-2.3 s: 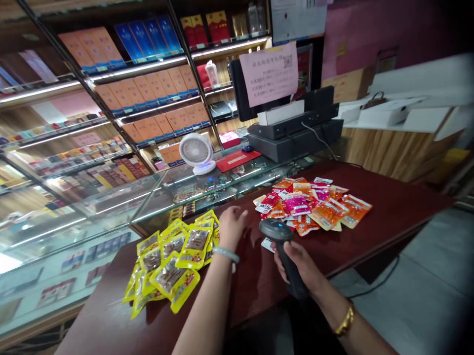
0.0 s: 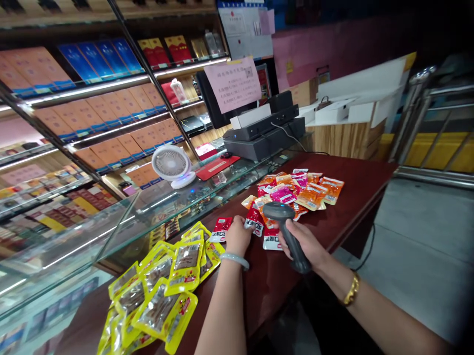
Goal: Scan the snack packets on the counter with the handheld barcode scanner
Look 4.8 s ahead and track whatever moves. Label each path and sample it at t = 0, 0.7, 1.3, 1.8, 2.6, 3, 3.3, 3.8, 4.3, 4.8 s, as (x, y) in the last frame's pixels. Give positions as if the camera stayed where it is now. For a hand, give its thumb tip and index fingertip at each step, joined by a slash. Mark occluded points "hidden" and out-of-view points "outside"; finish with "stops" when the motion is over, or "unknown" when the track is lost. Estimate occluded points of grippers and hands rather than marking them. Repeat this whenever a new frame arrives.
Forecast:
red and white snack packet: (254, 221) (244, 224) (217, 237) (217, 237) (217, 237) (217, 237) (217, 237) (217, 237) hidden hidden
red and white snack packet: (272, 236) (272, 236) (272, 236) (272, 236) (272, 236) (272, 236) (272, 236) (250, 227) (227, 221) (220, 233)
orange snack packet: hidden hidden (260, 207) (260, 210) (247, 215) (232, 238) (241, 239) stops
left hand: (252, 227)/(245, 224) (237, 229)/(232, 225) (275, 229)/(269, 217) (258, 220)/(260, 211) (234, 216)/(237, 209) (225, 220)/(218, 218) (265, 235)/(250, 228) (256, 228)/(243, 224) (228, 218)/(214, 210) unknown

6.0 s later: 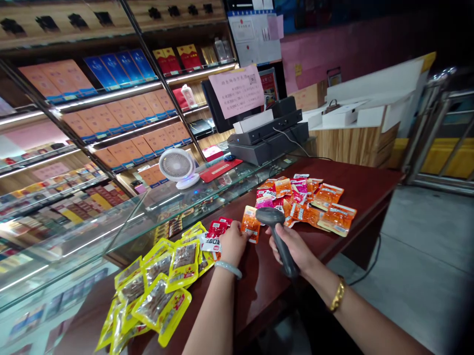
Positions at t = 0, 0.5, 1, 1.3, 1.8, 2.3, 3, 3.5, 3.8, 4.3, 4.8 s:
handheld barcode scanner: (278, 237) (279, 235) (284, 232) (286, 232) (299, 245) (306, 253) (292, 242) (312, 256) (342, 257) (374, 259) (397, 259)
orange snack packet: (250, 224) (221, 225) (215, 233) stops
magenta snack packet: (264, 204) (264, 204) (267, 201) (261, 212) (230, 237) (239, 257) stops
red and white snack packet: hidden hidden hidden hidden (262, 215) (262, 210) (242, 230) (231, 238) stops
left hand: (248, 231)/(241, 227) (218, 223)/(212, 215) (266, 212)/(255, 212) (255, 220)/(247, 216) (223, 231)/(215, 226) (264, 221)/(251, 217) (238, 239)/(228, 231) (273, 228)/(267, 219) (304, 236)/(298, 210) (326, 215)/(317, 203) (333, 214)/(320, 209)
right hand: (277, 224)/(271, 233) (278, 223)/(272, 231) (285, 219)/(277, 226) (286, 220)/(278, 227) (299, 234)/(288, 240) (304, 242)/(296, 249) (287, 231)/(282, 240) (305, 246)/(301, 254) (336, 245)/(326, 250) (368, 245)/(352, 249) (391, 243)/(371, 247)

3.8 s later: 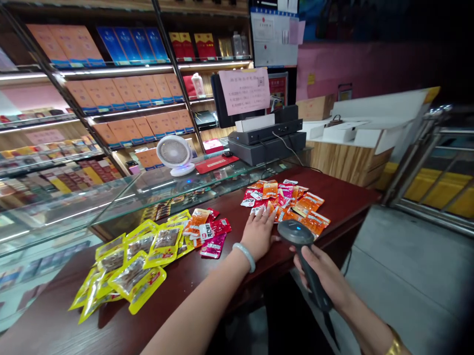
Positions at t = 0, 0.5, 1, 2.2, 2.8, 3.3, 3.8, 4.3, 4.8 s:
handheld barcode scanner: (304, 257) (330, 263) (349, 266) (284, 271) (323, 266) (287, 259) (284, 261) (303, 259) (279, 244)
orange snack packet: hidden (268, 215) (269, 215) (216, 217) (215, 224) hidden hidden hidden hidden
orange snack packet: (314, 224) (314, 224) (314, 224) (314, 224) (284, 220) (248, 223) (209, 219) stops
orange snack packet: hidden hidden hidden hidden hidden (268, 213) (268, 213) (261, 216) (247, 231)
left hand: (278, 236)/(278, 212) (301, 221)/(296, 209) (308, 220)/(298, 215) (225, 218)/(217, 213) (269, 212)/(266, 213) (229, 216)/(227, 220) (258, 224)/(249, 226) (251, 227)/(260, 218) (225, 243)/(243, 232)
right hand: (300, 246)/(293, 251) (328, 251)/(316, 253) (347, 251)/(332, 253) (283, 261)/(277, 269) (321, 254)/(309, 257) (284, 249)/(278, 257) (280, 251)/(278, 260) (300, 248)/(291, 253) (279, 232)/(272, 243)

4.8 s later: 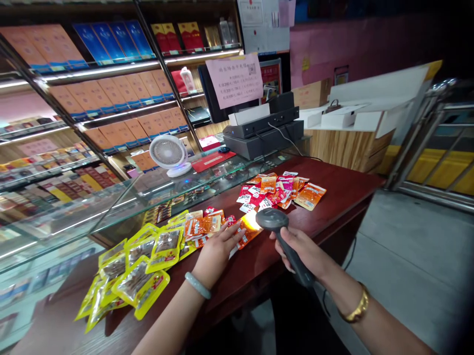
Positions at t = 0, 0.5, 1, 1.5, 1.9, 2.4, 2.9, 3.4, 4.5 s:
handheld barcode scanner: (282, 241) (287, 238) (283, 234) (271, 220) (274, 233) (280, 234) (275, 226) (263, 242) (300, 241)
orange snack packet: (248, 229) (227, 226) (209, 223) stops
red and white snack packet: (247, 194) (247, 194) (245, 193) (239, 209) (201, 220) (193, 227) stops
red and white snack packet: hidden hidden hidden hidden (248, 207) (250, 205) (245, 213) (181, 238) (177, 273)
left hand: (226, 242)/(245, 230) (227, 211)/(229, 207) (244, 199)/(234, 196) (232, 216)/(227, 215) (195, 225)/(190, 225) (253, 208)/(242, 205) (244, 220)/(236, 211) (190, 231)/(177, 232) (273, 217)/(261, 211)
right hand: (281, 228)/(275, 239) (284, 226)/(278, 235) (280, 220)/(274, 231) (271, 207)/(263, 218) (272, 219)/(266, 229) (278, 218)/(273, 229) (273, 211)/(268, 223) (259, 228)/(255, 238) (297, 226)/(291, 235)

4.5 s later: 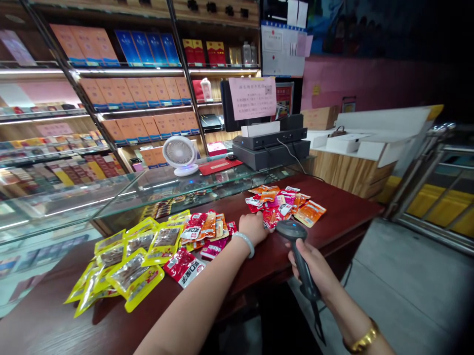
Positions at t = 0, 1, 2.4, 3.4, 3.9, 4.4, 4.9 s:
handheld barcode scanner: (298, 253) (253, 261) (290, 261) (268, 265) (296, 248) (310, 246) (295, 246)
red and white snack packet: (270, 220) (215, 253) (181, 257) stops
red and white snack packet: hidden (265, 223) (259, 232) (191, 249) (216, 247) stops
red and white snack packet: hidden hidden hidden hidden (259, 204) (270, 215) (263, 227)
left hand: (273, 228)/(261, 221) (208, 246)/(211, 253) (265, 240)/(246, 233) (190, 259)/(183, 249) (268, 231)/(269, 213) (279, 248)/(282, 223) (264, 235)/(250, 231)
right hand: (296, 238)/(290, 247) (249, 248)/(246, 258) (287, 249)/(281, 255) (266, 254)/(262, 263) (293, 236)/(287, 246) (306, 234)/(299, 242) (292, 234)/(285, 243)

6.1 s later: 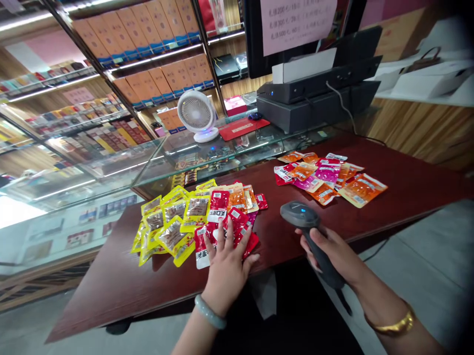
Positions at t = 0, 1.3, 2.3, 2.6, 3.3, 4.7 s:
handheld barcode scanner: (311, 238) (329, 233) (334, 216) (341, 216) (320, 212) (355, 230)
red and white snack packet: (237, 227) (236, 210) hidden hidden hidden hidden
orange snack packet: (302, 172) (308, 165) (263, 196) hidden hidden hidden
red and white snack packet: hidden hidden (298, 165) (293, 167) (264, 195) (245, 191)
magenta snack packet: hidden (356, 164) (356, 164) (356, 164) hidden (328, 174)
left hand: (250, 251)/(248, 226) (302, 173)/(289, 169) (259, 188)/(254, 178) (285, 170)/(278, 166) (256, 187)/(250, 188) (282, 189)/(292, 182)
right hand: (307, 229)/(299, 233) (329, 221)/(317, 227) (337, 202)/(322, 210) (341, 203)/(326, 211) (321, 200)/(310, 209) (355, 217)/(337, 220)

